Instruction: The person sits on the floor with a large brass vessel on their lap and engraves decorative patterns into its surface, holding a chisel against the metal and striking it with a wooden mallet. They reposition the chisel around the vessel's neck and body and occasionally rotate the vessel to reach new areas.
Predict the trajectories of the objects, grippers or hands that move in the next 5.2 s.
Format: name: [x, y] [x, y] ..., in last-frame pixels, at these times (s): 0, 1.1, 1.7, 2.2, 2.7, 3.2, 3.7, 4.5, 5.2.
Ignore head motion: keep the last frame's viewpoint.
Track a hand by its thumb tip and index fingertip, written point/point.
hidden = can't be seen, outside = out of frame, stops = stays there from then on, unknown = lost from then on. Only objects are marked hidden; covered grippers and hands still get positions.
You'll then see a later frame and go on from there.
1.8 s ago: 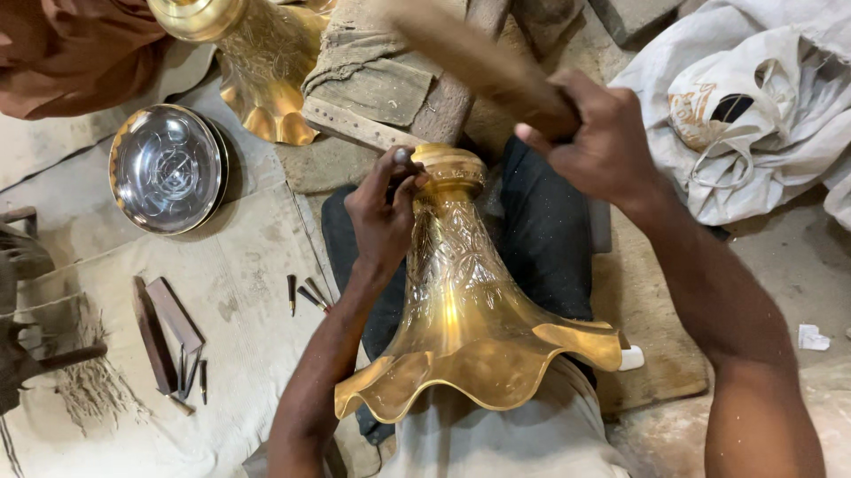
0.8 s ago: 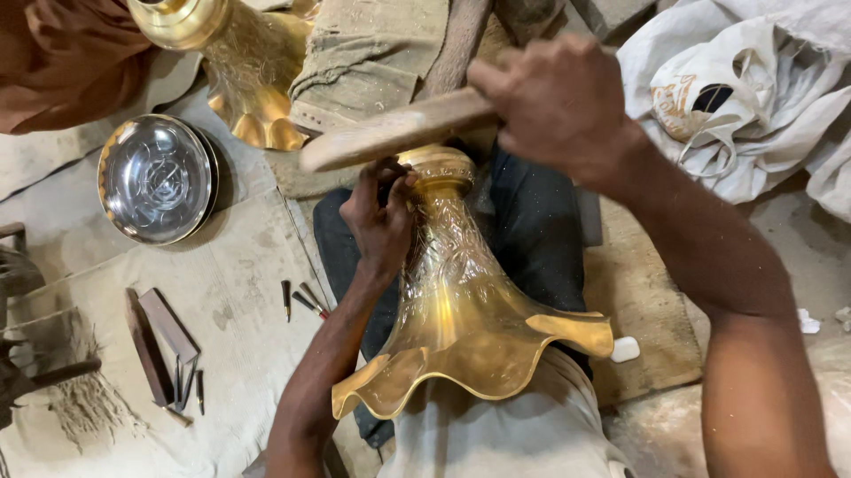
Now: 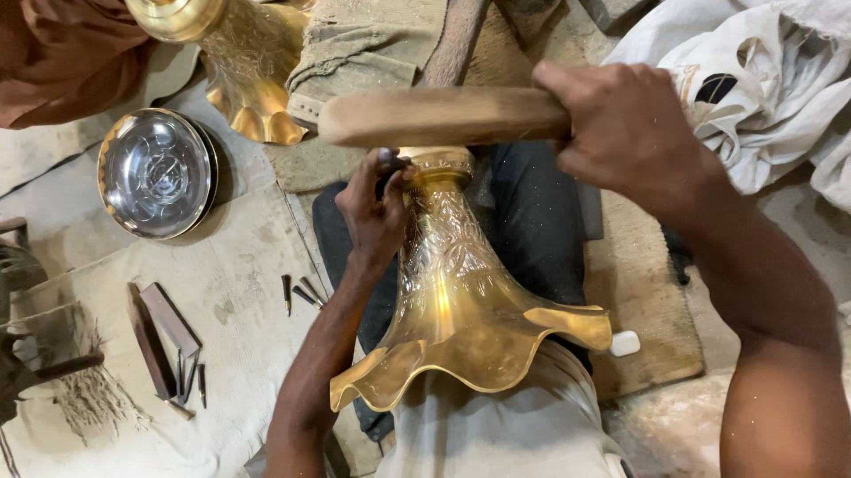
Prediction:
wooden stick mallet: [459, 117] [466, 133] [588, 134] [494, 154] [498, 138] [530, 127] [573, 100] [502, 138] [503, 130]
small metal chisel: [392, 162] hidden [420, 135] [443, 155] [451, 146] stops
left hand: [393, 171]/[398, 159] [396, 170]/[405, 158] [427, 146]/[431, 127] [439, 157]/[456, 134] [442, 154]/[460, 130] [445, 151]/[462, 131] [446, 152]/[462, 131] [441, 148]/[457, 127] [441, 144]/[459, 125]
right hand: [561, 120]/[557, 97] [557, 126]/[564, 106] [549, 193]/[570, 188] [545, 209]/[575, 149] [541, 202]/[565, 143] [548, 200]/[572, 145] stops

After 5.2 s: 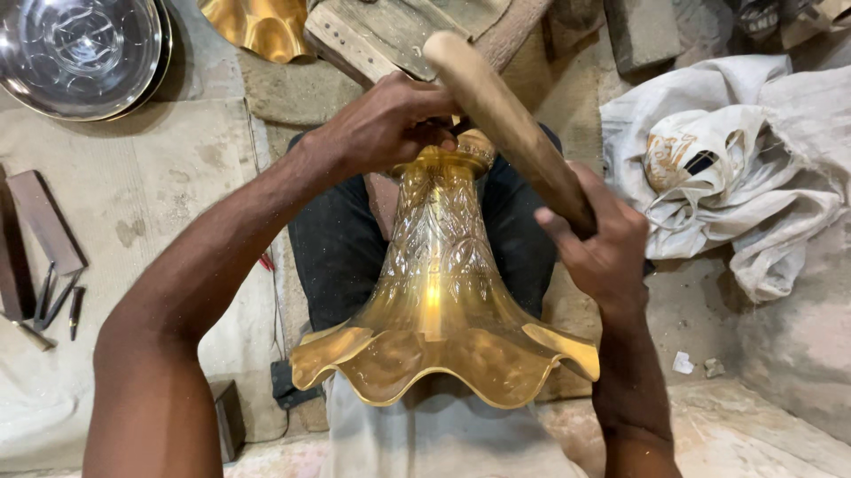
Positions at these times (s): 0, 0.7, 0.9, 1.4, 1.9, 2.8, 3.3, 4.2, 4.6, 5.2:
wooden stick mallet: [515, 135] [580, 128] [663, 116] [511, 108] [452, 123] [450, 123] [483, 115] [489, 129] [475, 123] [461, 128]
small metal chisel: [459, 127] [470, 122] [473, 126] [417, 124] hidden hidden [424, 120] [427, 120] hidden hidden
left hand: [448, 127]/[474, 114] [450, 129]/[476, 120] [454, 130]/[477, 122] [417, 139]/[421, 113] [408, 136]/[417, 123] [419, 134]/[426, 122] [423, 130]/[435, 119] [432, 132]/[439, 111] [419, 125]/[430, 110] [397, 129]/[414, 116]
right hand: [538, 211]/[570, 172] [546, 210]/[582, 173] [544, 206]/[578, 174] [532, 201]/[577, 138] [503, 193]/[519, 131] [509, 202]/[529, 147] [520, 199]/[548, 139] [530, 198]/[555, 142] [523, 196]/[548, 134] [514, 190]/[531, 124]

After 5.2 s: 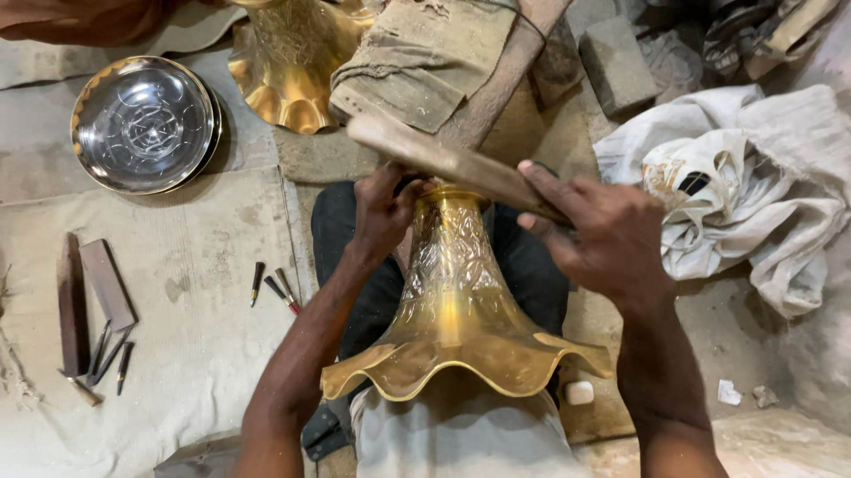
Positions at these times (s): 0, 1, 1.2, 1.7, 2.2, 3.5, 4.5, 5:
wooden stick mallet: [465, 169] [457, 152] [456, 164] [474, 178] [523, 165] [454, 157] [470, 130] [470, 139]
small metal chisel: hidden [426, 177] [423, 173] [414, 164] [405, 155] hidden [424, 162] [423, 165]
left hand: [410, 178]/[424, 165] [424, 180]/[430, 173] [424, 180]/[431, 174] [433, 185]/[437, 177] [418, 162]/[424, 155] [420, 177]/[430, 166] [423, 172]/[433, 162] [418, 174]/[430, 159]
right hand: [520, 219]/[528, 159] [517, 227]/[529, 170] [519, 231]/[530, 173] [527, 235]/[538, 179] [546, 240]/[579, 183] [534, 166]/[529, 141] [539, 143]/[544, 132] [538, 147]/[543, 137]

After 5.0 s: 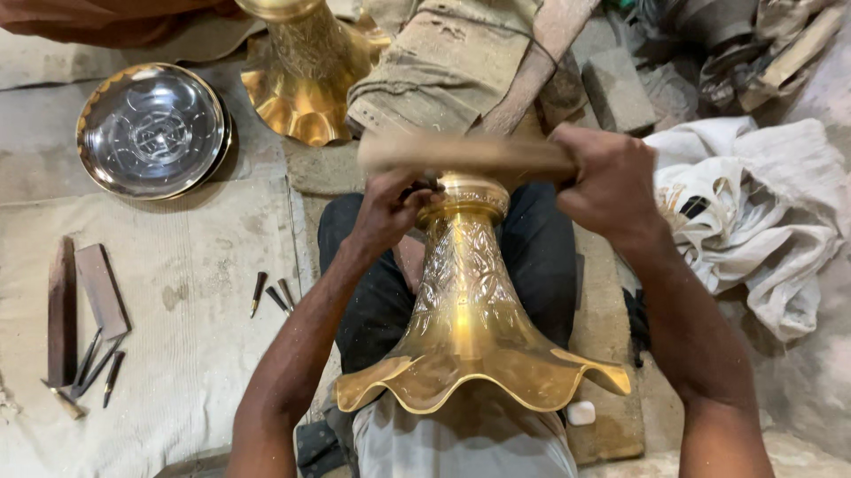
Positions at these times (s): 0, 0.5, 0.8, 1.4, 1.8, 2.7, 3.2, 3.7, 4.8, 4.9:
wooden stick mallet: [479, 157] [476, 154] [508, 115] [561, 108] [474, 161] [469, 170] [433, 178] [427, 177] [432, 198] [428, 185]
small metal chisel: [429, 181] [430, 181] [431, 184] [431, 185] [425, 191] [431, 198] hidden hidden hidden hidden
left hand: [424, 189]/[437, 175] [422, 194]/[438, 177] [426, 198]/[438, 174] [424, 200]/[436, 176] [428, 201]/[438, 179] [418, 204]/[438, 185] [420, 206]/[417, 193] [416, 207]/[413, 195] [392, 210]/[404, 199] [401, 205]/[406, 193]
right hand: [545, 167]/[550, 158] [545, 168]/[546, 158] [539, 161]/[548, 156] [543, 150]/[544, 144] [553, 156]/[559, 153] [564, 182]/[559, 170] [519, 168]/[520, 153] [520, 168]/[521, 153] [530, 195]/[529, 177] [519, 199]/[524, 182]

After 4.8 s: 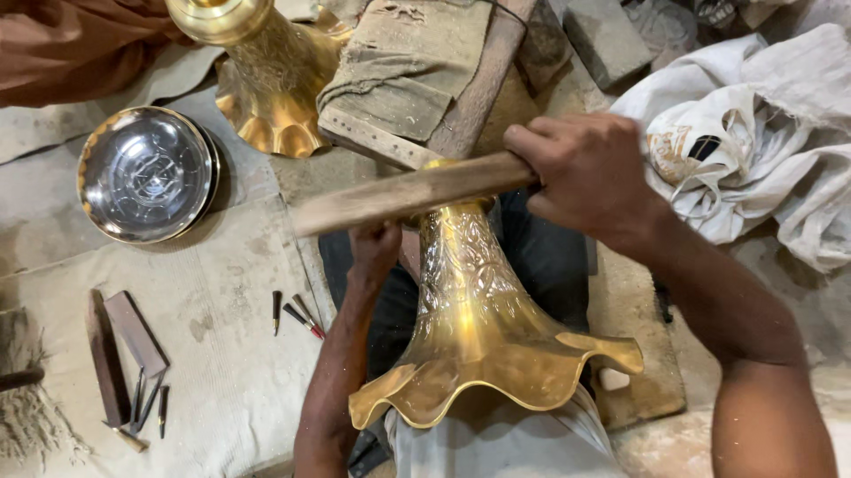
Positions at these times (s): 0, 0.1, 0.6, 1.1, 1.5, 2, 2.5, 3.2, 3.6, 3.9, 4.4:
wooden stick mallet: [425, 190] [419, 178] [443, 174] [464, 131] [461, 164] [449, 166] [426, 176] [440, 182] [453, 187] [261, 287] [374, 218]
small metal chisel: hidden hidden hidden [409, 189] [404, 196] hidden hidden hidden hidden outside outside
left hand: [393, 206]/[402, 192] [399, 200]/[402, 188] [403, 200]/[407, 187] [402, 201]/[412, 179] [404, 198]/[417, 179] [404, 195]/[409, 181] [405, 197]/[406, 185] [401, 203]/[409, 194] [376, 182]/[373, 164] outside outside
right hand: [526, 168]/[521, 150] [515, 174]/[517, 156] [521, 168]/[521, 152] [540, 160]/[541, 149] [548, 159]/[550, 151] [531, 158]/[539, 147] [529, 155]/[536, 146] [539, 162]/[543, 144] [554, 192]/[539, 163] [404, 273]/[342, 255] [425, 255]/[343, 208]

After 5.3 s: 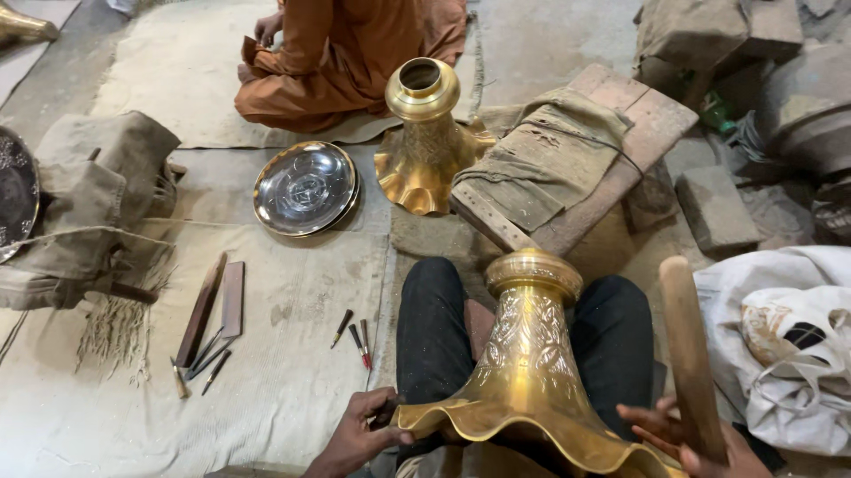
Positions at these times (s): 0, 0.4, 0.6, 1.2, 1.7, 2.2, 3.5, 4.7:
engraved brass vase with wavy rim: [528, 368] [537, 367] [555, 365] [517, 372] [512, 382] stops
wooden stick mallet: [691, 361] [695, 374] [694, 341] [620, 374] [659, 317] [634, 310] [591, 281] [605, 278]
small metal chisel: [388, 409] [386, 401] [411, 342] [408, 415] [508, 270] [549, 270] [540, 273] [540, 271]
left hand: [410, 431]/[397, 420] [417, 410]/[390, 415] [447, 360]/[425, 368] [423, 432]/[397, 418] [516, 289]/[520, 277] [536, 281]/[557, 266] stops
right hand: [670, 443]/[641, 403] [677, 418]/[631, 397] [631, 417]/[603, 402] [594, 425]/[599, 417] [638, 360]/[673, 348] [630, 347]/[658, 345] [620, 316]/[631, 299] [629, 309]/[638, 301]

